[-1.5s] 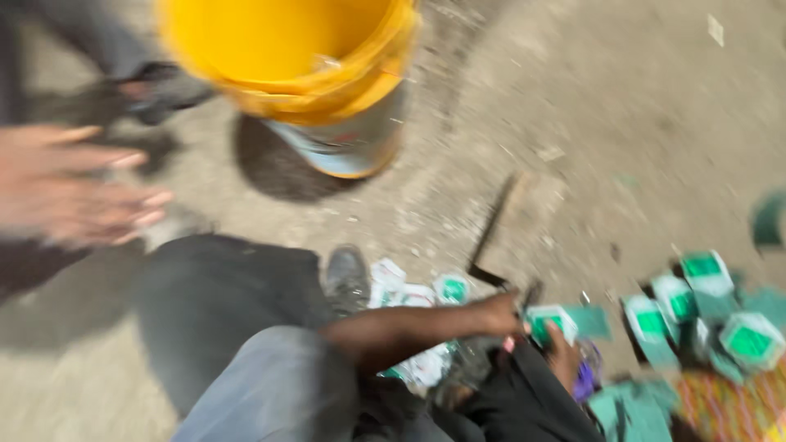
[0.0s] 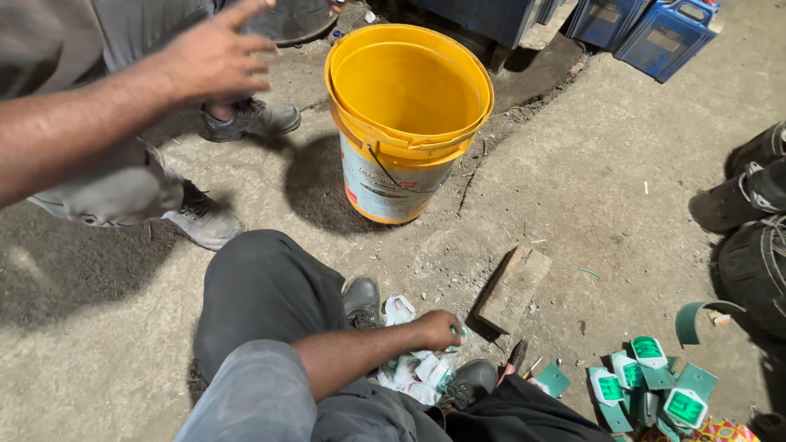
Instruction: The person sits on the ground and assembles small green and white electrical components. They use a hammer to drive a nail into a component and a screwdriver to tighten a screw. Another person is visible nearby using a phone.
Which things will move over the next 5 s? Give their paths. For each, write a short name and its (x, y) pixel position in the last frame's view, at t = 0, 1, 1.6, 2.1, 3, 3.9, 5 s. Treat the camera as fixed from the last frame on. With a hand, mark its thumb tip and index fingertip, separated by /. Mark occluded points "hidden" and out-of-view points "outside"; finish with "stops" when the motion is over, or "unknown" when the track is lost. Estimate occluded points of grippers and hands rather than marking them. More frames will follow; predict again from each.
green and white marker light on a green strip: (549, 382) (602, 352) (733, 378) outside (739, 438) (705, 361) (557, 306)
screwdriver with green handle and yellow shaft: hidden hidden (505, 371) (505, 371) (512, 369) (508, 334) (474, 258)
left hand: (466, 343)/(459, 337) outside/(455, 427) (524, 372)/(518, 366) (508, 374)/(505, 370) (518, 375)/(515, 377) (543, 279)/(541, 285) (431, 282)/(432, 258)
right hand: (569, 381)/(575, 366) (586, 359)/(603, 335) (741, 381)/(730, 361) outside outside/(756, 430) (701, 378)/(724, 351) (541, 297)/(550, 296)

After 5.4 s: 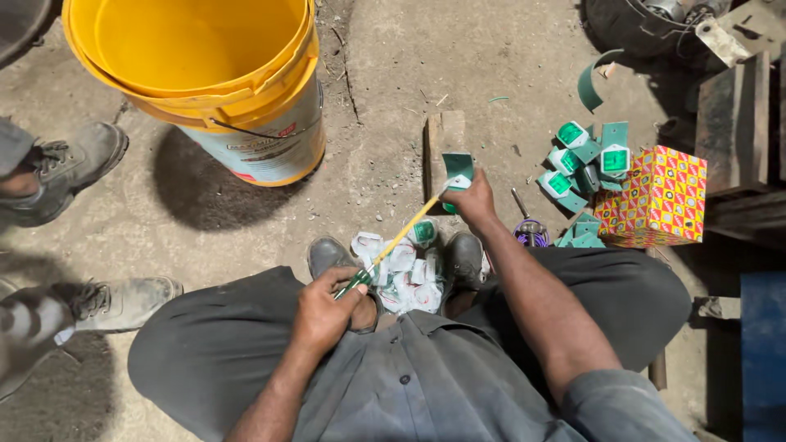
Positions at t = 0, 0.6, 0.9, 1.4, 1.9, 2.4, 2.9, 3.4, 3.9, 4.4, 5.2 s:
green and white marker light on a green strip: (457, 183) (468, 180) (473, 181) (474, 181) (465, 184) (461, 177) (458, 183) (456, 184) (462, 181) (459, 190) (439, 197)
screwdriver with green handle and yellow shaft: (391, 246) (407, 239) (403, 245) (400, 243) (399, 244) (387, 232) (401, 248) (404, 239) (400, 235) (405, 235) (400, 226)
left hand: (361, 288)/(355, 272) (375, 280)/(371, 271) (371, 274)/(378, 278) (375, 267)/(374, 261) (368, 267)/(374, 264) (369, 272)/(362, 256) (368, 273)/(365, 262) (379, 268)/(376, 258) (380, 276)/(374, 262) (380, 268)/(376, 256) (375, 259)/(378, 248)
right hand: (440, 192)/(460, 174) (447, 187)/(479, 175) (452, 190)/(483, 177) (453, 189)/(485, 178) (448, 191)/(480, 174) (444, 192)/(471, 177) (440, 194)/(471, 183) (442, 197)/(470, 183) (446, 196)/(473, 184) (446, 202)/(471, 184) (425, 209)/(442, 195)

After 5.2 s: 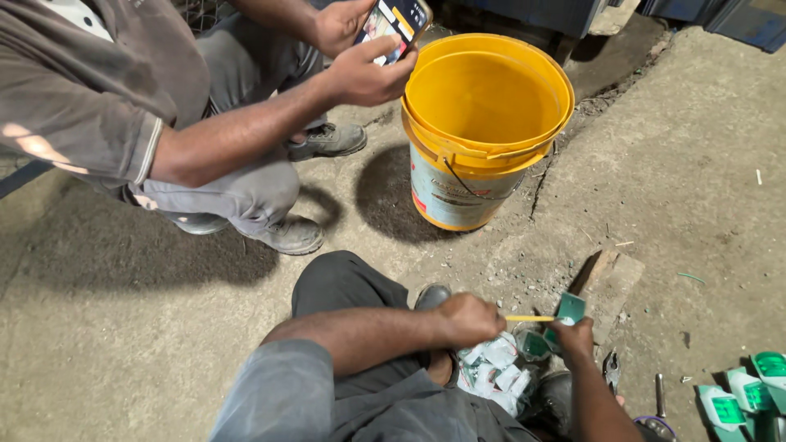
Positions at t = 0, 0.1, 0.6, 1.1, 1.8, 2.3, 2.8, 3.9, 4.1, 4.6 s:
green and white marker light on a green strip: (566, 318) (559, 318) (547, 323) (544, 322) (545, 323) (556, 322) (558, 322) (552, 328) stops
screwdriver with green handle and yellow shaft: (512, 318) (504, 322) (494, 330) (497, 326) (489, 317) (502, 313) (507, 311) (502, 319) (498, 336) (493, 337)
left hand: (478, 329)/(485, 321) (484, 330)/(486, 322) (472, 328)/(473, 331) (480, 326)/(478, 327) (465, 327)/(467, 318) (470, 323)/(475, 317) (475, 319)/(480, 312) (473, 326)/(480, 319) stops
right hand: (545, 319)/(569, 318) (542, 321)/(564, 318) (529, 328)/(553, 321) (529, 329)/(557, 320) (526, 332)/(555, 330) (535, 327)/(566, 326) (536, 327)/(567, 326) (531, 336)/(565, 335) stops

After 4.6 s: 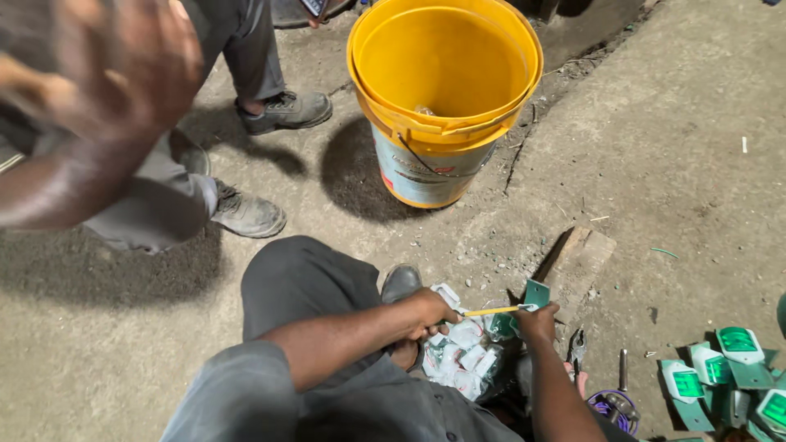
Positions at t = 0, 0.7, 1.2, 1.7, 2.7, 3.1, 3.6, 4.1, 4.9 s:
screwdriver with green handle and yellow shaft: (472, 314) (480, 298) (482, 297) (473, 295) (472, 311) stops
left hand: (460, 307)/(460, 299) (449, 304)/(459, 293) (456, 305)/(460, 296) (451, 305)/(456, 297) (447, 323)/(453, 310) (458, 308)/(454, 302) (457, 313)/(458, 308) (464, 304)/(460, 301) (454, 319)/(456, 312)

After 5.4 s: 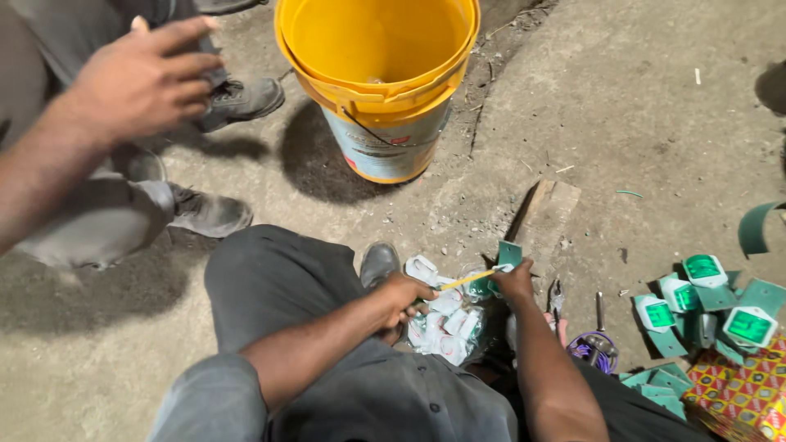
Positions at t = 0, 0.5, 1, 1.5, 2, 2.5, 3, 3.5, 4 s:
screwdriver with green handle and yellow shaft: (450, 286) (453, 288) (451, 276) (450, 274) (456, 264) (447, 277) (449, 283) stops

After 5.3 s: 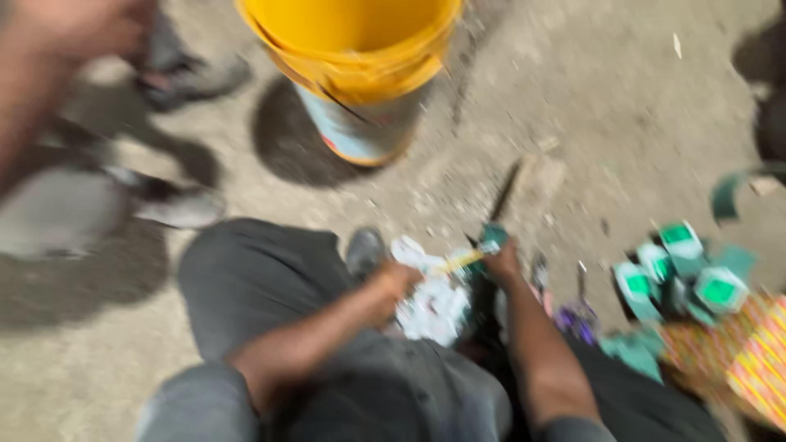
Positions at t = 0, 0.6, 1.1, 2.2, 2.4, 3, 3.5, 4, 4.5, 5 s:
green and white marker light on a green strip: (493, 242) (488, 243) (493, 241) (499, 241) (507, 244) (485, 274) (501, 264) (506, 257) (511, 241) (513, 236)
screwdriver with green handle and yellow shaft: (442, 268) (434, 274) (442, 264) (449, 265) (446, 257) (520, 224) (474, 181) (465, 182) (454, 171) (449, 168)
left hand: (420, 268)/(417, 258) (424, 282)/(420, 285) (425, 262)/(427, 255) (426, 279)/(433, 269) (421, 270)/(427, 260) (475, 261)/(467, 241) (458, 240)/(451, 224) (458, 235)/(449, 219) (460, 228)/(451, 218) (462, 225)/(457, 220)
right hand: (478, 254)/(505, 239) (476, 253)/(504, 237) (478, 254)/(506, 237) (480, 252)/(502, 236) (489, 255)/(509, 247) (486, 274)/(497, 244) (525, 248)/(500, 255) (525, 262)/(511, 257) (506, 266)/(501, 249) (490, 265)/(484, 261)

